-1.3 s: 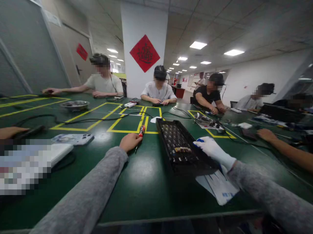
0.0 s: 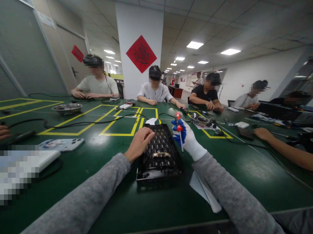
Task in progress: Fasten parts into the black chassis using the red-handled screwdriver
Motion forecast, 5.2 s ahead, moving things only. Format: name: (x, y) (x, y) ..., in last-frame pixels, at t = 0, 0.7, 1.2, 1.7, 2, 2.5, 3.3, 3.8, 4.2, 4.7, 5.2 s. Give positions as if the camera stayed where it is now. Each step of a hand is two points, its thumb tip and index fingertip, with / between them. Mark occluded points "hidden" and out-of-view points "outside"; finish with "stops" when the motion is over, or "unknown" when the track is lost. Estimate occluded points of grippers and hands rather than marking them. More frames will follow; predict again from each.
red-handled screwdriver: (179, 127) (178, 137) (177, 137) (177, 138) stops
small gold and black circuit board: (161, 155) (162, 155) (162, 155) (161, 155) (161, 154) (153, 160) (153, 168) (153, 168) (153, 167) (154, 165) (153, 168)
left hand: (154, 135)/(153, 138) (157, 154)/(156, 161) (158, 157)/(155, 168) (145, 144)/(145, 131) (143, 141)/(145, 131) (143, 140)/(146, 130) (143, 140)/(145, 130) (143, 140)/(146, 131) (144, 139)/(146, 131) (144, 142)/(147, 133) (143, 144)/(149, 137)
right hand: (179, 119)/(172, 125) (174, 137)/(178, 140) (174, 137)/(177, 140) (173, 134)/(177, 131) (160, 152)/(160, 149) (156, 157)/(154, 156) (155, 169)/(153, 165) (154, 168)/(153, 166) (155, 167)/(153, 164) (157, 163)/(156, 162) (155, 166)/(156, 165)

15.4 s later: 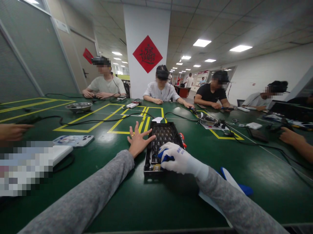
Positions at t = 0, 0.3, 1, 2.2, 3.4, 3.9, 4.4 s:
left hand: (155, 137)/(152, 131) (155, 137)/(152, 132) (152, 134)/(152, 133) (149, 134)/(151, 133) stops

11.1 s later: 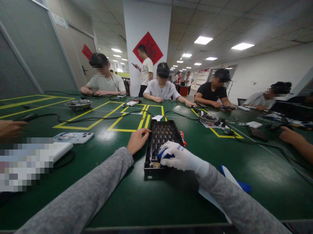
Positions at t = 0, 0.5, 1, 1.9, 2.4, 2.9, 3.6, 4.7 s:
left hand: (148, 133)/(151, 132) (148, 133)/(151, 132) (148, 133)/(151, 132) (148, 133)/(151, 132) (149, 134)/(150, 130) (149, 136)/(151, 128) (155, 136)/(152, 142) (156, 136)/(154, 140)
right hand: (162, 164)/(161, 163) (162, 164)/(162, 163) (162, 163)/(161, 162) (162, 163)/(161, 162) (170, 143)/(161, 142) (165, 143)/(164, 139) (160, 135)/(161, 138) (158, 136)/(158, 134)

